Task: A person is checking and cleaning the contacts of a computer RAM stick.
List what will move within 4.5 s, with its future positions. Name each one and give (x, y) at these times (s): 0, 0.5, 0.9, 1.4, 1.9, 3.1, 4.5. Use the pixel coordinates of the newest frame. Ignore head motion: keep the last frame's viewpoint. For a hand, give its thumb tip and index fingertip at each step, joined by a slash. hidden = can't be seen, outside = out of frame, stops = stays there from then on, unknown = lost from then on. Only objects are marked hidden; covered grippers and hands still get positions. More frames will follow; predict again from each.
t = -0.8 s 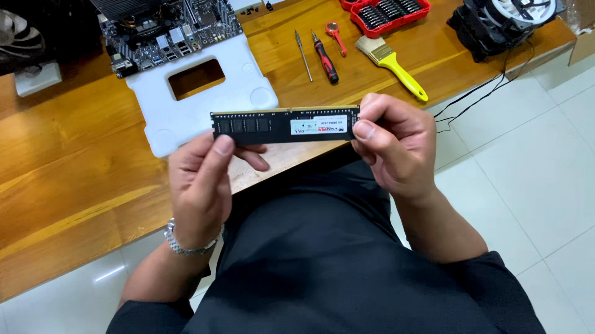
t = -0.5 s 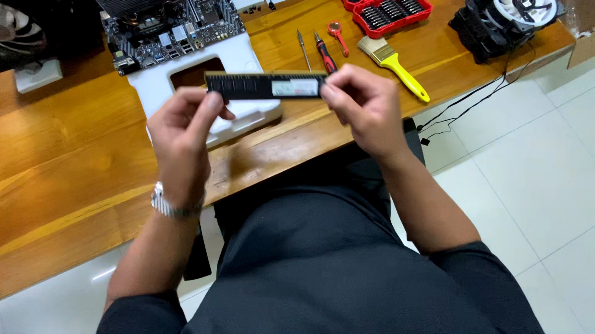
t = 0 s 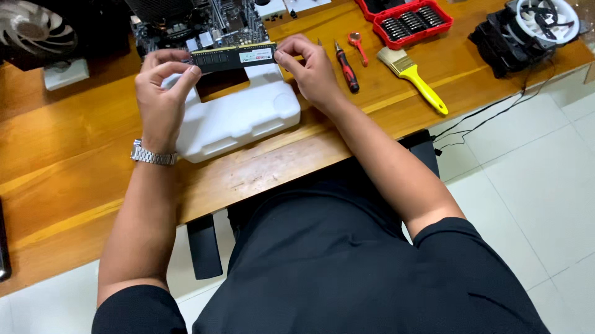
black RAM stick with white label: (233, 58) (235, 66) (245, 68) (266, 51) (260, 54) (270, 55) (265, 53)
left hand: (198, 66)/(198, 70) (201, 76)/(200, 80) (221, 87)/(216, 89) (253, 90)/(249, 91) (252, 91)/(251, 93) (245, 89)/(244, 93) (249, 90)/(247, 96)
right hand: (276, 54)/(279, 62) (276, 65)/(277, 71) (282, 56)/(280, 56) (277, 54)/(294, 20) (268, 62)/(284, 25) (290, 41)/(302, 19) (271, 60)/(299, 16)

